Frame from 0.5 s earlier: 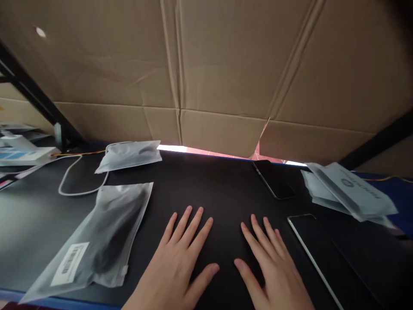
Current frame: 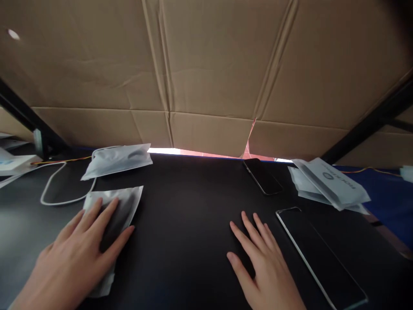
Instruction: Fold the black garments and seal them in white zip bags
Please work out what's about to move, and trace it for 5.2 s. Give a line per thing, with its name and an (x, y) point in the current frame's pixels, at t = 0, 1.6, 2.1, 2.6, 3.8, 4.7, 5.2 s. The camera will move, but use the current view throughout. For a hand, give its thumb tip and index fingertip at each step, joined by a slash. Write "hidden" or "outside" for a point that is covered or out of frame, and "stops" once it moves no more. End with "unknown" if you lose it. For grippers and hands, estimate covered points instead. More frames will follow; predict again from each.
frosted white zip bag with barcode label: hidden (191, 251) (188, 257) (196, 256) (76, 232) stops
black garment: hidden (200, 247) (194, 256) (204, 257) (221, 245) (199, 246) (208, 253)

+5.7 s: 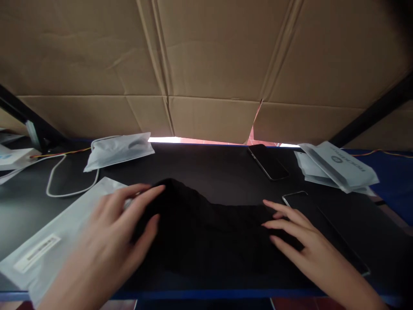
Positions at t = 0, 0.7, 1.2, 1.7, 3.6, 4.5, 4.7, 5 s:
black garment: (208, 234) (211, 221) (216, 228) (221, 231) (203, 218) (206, 216) (215, 219) (230, 218)
left hand: (162, 212)/(173, 187) (190, 233)/(190, 229) (209, 221)/(213, 195) (207, 208)/(210, 179) (213, 232)/(235, 206) (144, 208)/(159, 199) (197, 203)/(195, 202) (237, 237)/(236, 204)
right hand: (272, 236)/(263, 230) (258, 228)/(254, 225) (242, 219)/(231, 195) (246, 209)/(241, 183) (255, 224)/(246, 206) (256, 233)/(254, 207) (257, 235)/(254, 208) (252, 239)/(248, 208)

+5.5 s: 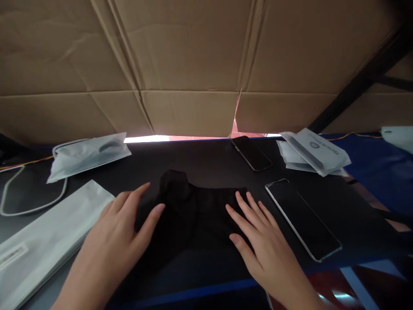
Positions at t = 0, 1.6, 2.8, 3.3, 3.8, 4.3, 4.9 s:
frosted white zip bag with barcode label: (52, 236) (124, 220) (172, 237) (166, 222) (166, 237) (159, 250) (164, 257)
black garment: (200, 217) (216, 219) (226, 216) (220, 222) (219, 225) (216, 235) (203, 245)
left hand: (162, 209)/(156, 191) (145, 234)/(146, 221) unknown
right hand: (230, 235)/(224, 207) (237, 234)/(225, 213) (196, 267)/(187, 260) (226, 253)/(209, 227) (227, 244)/(206, 225) (181, 266)/(174, 238) (190, 278)/(180, 259)

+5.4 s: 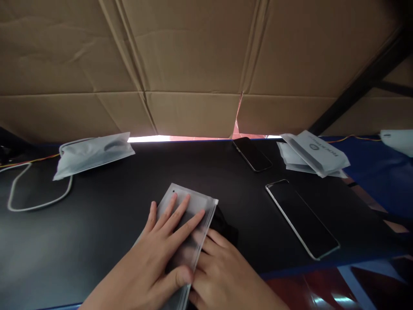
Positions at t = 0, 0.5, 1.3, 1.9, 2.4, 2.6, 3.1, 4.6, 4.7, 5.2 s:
frosted white zip bag with barcode label: (177, 243) (175, 242) (176, 239) (180, 253) (180, 250) (179, 247) (183, 251) (92, 231) stops
black garment: (197, 241) (185, 241) (182, 241) (182, 254) (181, 253) (179, 251) (183, 254) (102, 232) stops
left hand: (198, 279)/(202, 213) (193, 275)/(201, 211) (186, 252)/(196, 207) (198, 211)/(206, 196) (205, 189)/(206, 201) (205, 187)/(206, 198) (205, 186)/(205, 198) (172, 230)/(170, 194) (191, 233)/(188, 198) (165, 222)/(169, 190)
right hand: (180, 282)/(171, 264) (155, 264)/(145, 227) (180, 266)/(168, 261) (225, 217)/(208, 215) (212, 198)/(213, 211) (207, 213)/(218, 234) (200, 229)/(202, 236) (232, 224)/(224, 218) (227, 226)/(221, 210) (220, 231)/(215, 206)

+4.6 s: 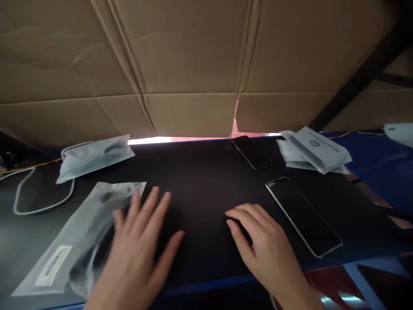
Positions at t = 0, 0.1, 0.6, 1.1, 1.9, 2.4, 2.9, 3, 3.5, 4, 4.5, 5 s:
frosted white zip bag with barcode label: (87, 236) (87, 236) (87, 236) (124, 231) (179, 223) (184, 253) (185, 242) (184, 242) (166, 240) (101, 235) (80, 235) (80, 235)
black garment: (97, 237) (97, 237) (97, 237) (135, 230) (189, 220) (193, 249) (193, 240) (192, 240) (196, 239) (224, 226) (217, 225) (191, 235)
left hand: (170, 231)/(167, 195) (189, 234)/(185, 198) (164, 223)/(166, 191) unknown
right hand: (229, 224)/(222, 218) (225, 226)/(219, 209) (218, 231)/(213, 206) (219, 231)/(213, 208) (207, 268)/(203, 268) (232, 214)/(229, 217) (229, 250)/(224, 262) (223, 247)/(215, 243) (218, 240)/(211, 244) (254, 216)/(251, 198) (240, 224)/(231, 208) (246, 224)/(233, 211)

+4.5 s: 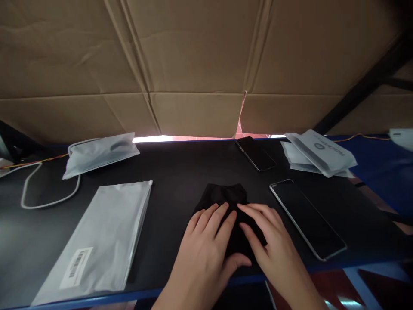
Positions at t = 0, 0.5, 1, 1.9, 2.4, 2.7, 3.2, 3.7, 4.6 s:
black garment: (223, 224) (198, 233) (203, 237) (198, 227) (195, 220) (194, 227) (203, 228) (200, 231) (199, 228)
left hand: (245, 252)/(238, 214) (138, 222)/(142, 198) (163, 227)/(170, 210) (169, 190)/(171, 194) (184, 234)/(193, 203) (166, 281)/(187, 245) (197, 212)/(198, 181) (169, 176)/(174, 173) (156, 248)/(175, 227)
right hand: (246, 224)/(237, 208) (252, 224)/(239, 211) (254, 224)/(242, 216) (263, 195)/(259, 197) (240, 228)/(234, 216) (265, 272)/(262, 270) (230, 204)/(223, 184) (245, 176)/(239, 175) (262, 246)/(252, 232)

